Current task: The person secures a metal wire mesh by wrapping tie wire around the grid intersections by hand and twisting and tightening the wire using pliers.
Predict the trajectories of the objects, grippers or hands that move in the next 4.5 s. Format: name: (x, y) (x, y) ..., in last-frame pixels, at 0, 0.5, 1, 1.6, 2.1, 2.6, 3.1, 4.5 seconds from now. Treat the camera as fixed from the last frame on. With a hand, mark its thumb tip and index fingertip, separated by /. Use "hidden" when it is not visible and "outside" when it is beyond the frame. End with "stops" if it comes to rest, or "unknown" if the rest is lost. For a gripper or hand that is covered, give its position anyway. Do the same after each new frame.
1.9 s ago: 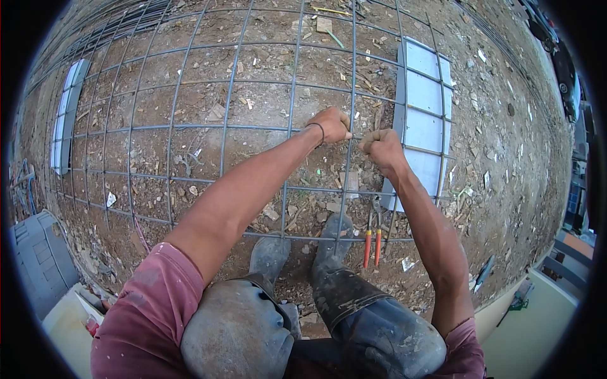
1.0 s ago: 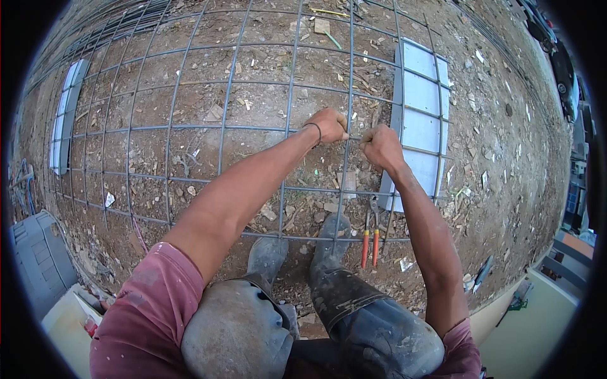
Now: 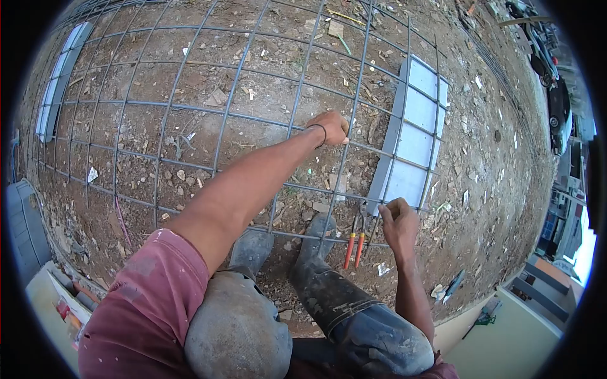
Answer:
pliers with red and yellow handles: (358, 235) (362, 239) (390, 141) (384, 138) (380, 134) (376, 139) (369, 142) (372, 164)
left hand: (346, 138)/(344, 134) (344, 139)/(341, 134) (342, 139)/(341, 134) (340, 139)/(341, 135) (334, 145)/(338, 138) stops
right hand: (383, 206)/(389, 205) (361, 245)/(369, 243) (404, 147)/(393, 136) (394, 137)/(394, 131) (392, 130)/(393, 121) (392, 139)/(395, 128) (389, 152)/(383, 148) (381, 178)/(393, 174)

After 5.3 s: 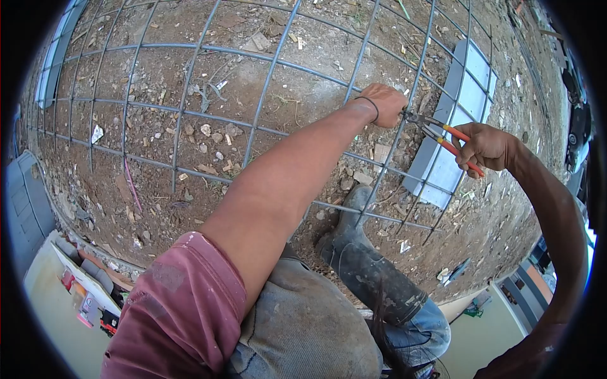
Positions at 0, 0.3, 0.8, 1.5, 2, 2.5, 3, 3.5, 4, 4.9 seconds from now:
pliers with red and yellow handles: (443, 134) (443, 129) (446, 117) (444, 117) (443, 127) (444, 122) (444, 114) (445, 123) (401, 157) (395, 198)
thin metal tie wire: (405, 113) (404, 112) (405, 112) (404, 113) (403, 113) (404, 113) (404, 113) (404, 113) (382, 143) (302, 165)
left hand: (393, 116)/(395, 109) (395, 116)/(395, 109) (395, 116)/(397, 108) (394, 119)/(395, 110) (392, 120)/(396, 110) (391, 120)/(394, 110) (392, 123)/(394, 110) (391, 122)/(394, 107) (386, 141)/(384, 139) (299, 153)/(301, 155)
right hand: (459, 156)/(458, 147) (467, 137)/(467, 128) (471, 119)/(471, 105) (468, 120)/(468, 115) (467, 146)/(472, 146) (464, 134)/(474, 119) (464, 118)/(468, 113) (469, 133)/(471, 129) (416, 180)/(421, 175) (379, 215)/(398, 205)

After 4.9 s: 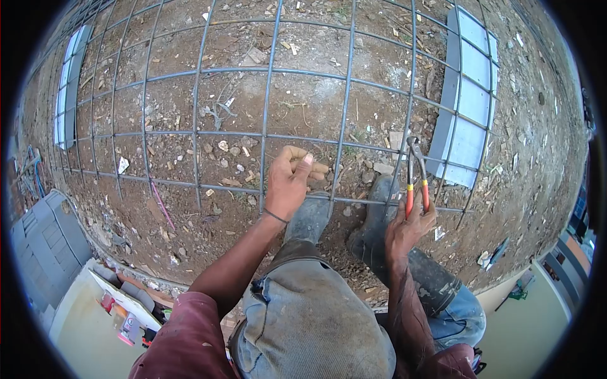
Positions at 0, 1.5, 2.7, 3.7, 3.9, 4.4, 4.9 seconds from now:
thin metal tie wire: (313, 163) (338, 153) (346, 141) (340, 129) (336, 125) (338, 126) (344, 138)
left hand: (308, 152)/(311, 154) (332, 150)/(333, 147) (341, 142)/(342, 135) (341, 137)/(344, 132) (340, 137)/(344, 132) (344, 124)/(340, 129) (345, 123)/(340, 131)
right hand: (402, 202)/(419, 189) (352, 137)/(352, 139) (347, 148)/(350, 145) (344, 149)/(334, 133) (344, 149)/(332, 129) (339, 150)/(342, 144) (349, 150)/(360, 153)

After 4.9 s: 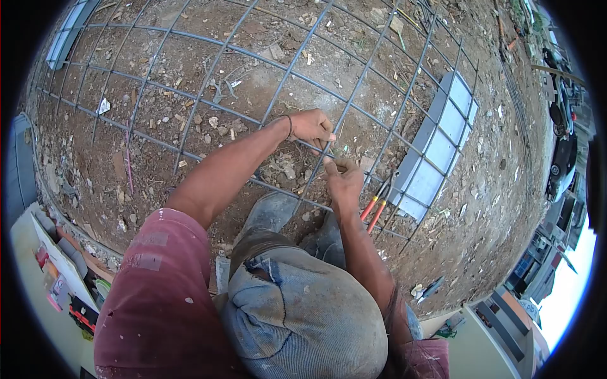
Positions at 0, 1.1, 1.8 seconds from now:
pliers with red and yellow handles: (380, 201) (362, 181) (358, 170)
right hand: (331, 160)/(338, 165) (368, 194)/(369, 185) (366, 185)/(367, 170)

